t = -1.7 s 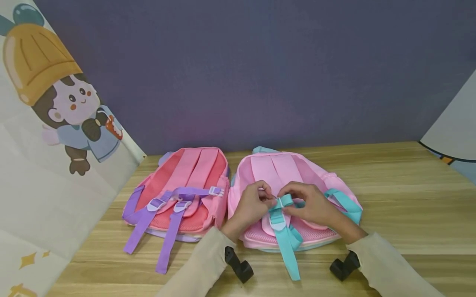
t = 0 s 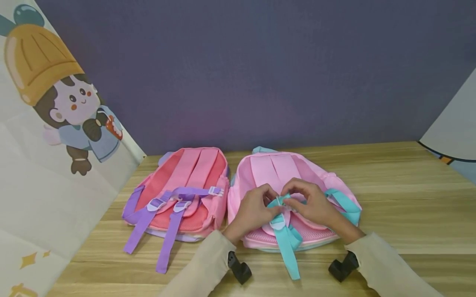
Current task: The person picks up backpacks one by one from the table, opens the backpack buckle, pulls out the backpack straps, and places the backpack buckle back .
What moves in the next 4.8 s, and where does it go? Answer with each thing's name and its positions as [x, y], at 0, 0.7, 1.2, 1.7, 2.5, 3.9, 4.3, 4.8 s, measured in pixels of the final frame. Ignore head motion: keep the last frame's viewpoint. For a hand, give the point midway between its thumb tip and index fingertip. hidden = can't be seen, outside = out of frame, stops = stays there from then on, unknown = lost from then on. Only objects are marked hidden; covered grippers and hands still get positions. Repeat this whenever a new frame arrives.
right hand: [285, 199] [286, 201] [282, 203] [283, 203] [281, 208] [283, 202] stops

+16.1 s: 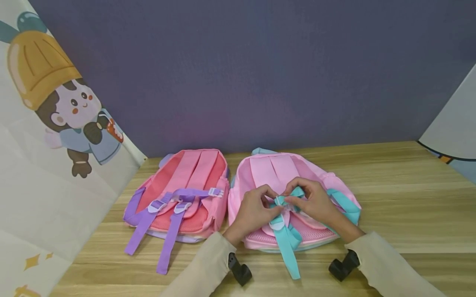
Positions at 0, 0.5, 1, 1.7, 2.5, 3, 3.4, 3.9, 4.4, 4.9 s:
teal backpack chest strap with buckle: [285, 199] [288, 197] [288, 197] [292, 198] [300, 196] [301, 196] [299, 199] [291, 202] stops
right hand: [288, 197] [285, 200] [290, 195] [299, 186] [315, 179] [324, 185] [315, 184] [283, 203] stops

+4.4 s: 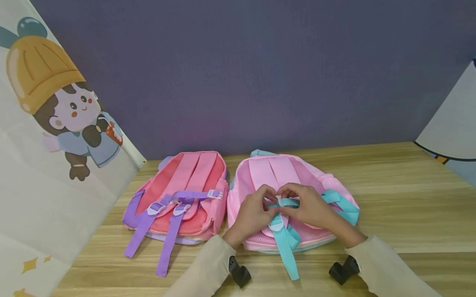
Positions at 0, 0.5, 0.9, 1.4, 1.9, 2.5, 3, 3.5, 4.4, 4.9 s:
teal backpack chest strap with buckle: [287, 202] [289, 201] [292, 200] [294, 200] [296, 201] [291, 198] [289, 199] [291, 194] [291, 195] [296, 190]
right hand: [281, 205] [284, 205] [288, 204] [293, 204] [297, 207] [289, 202] [286, 203] [292, 198] [292, 199] [300, 193]

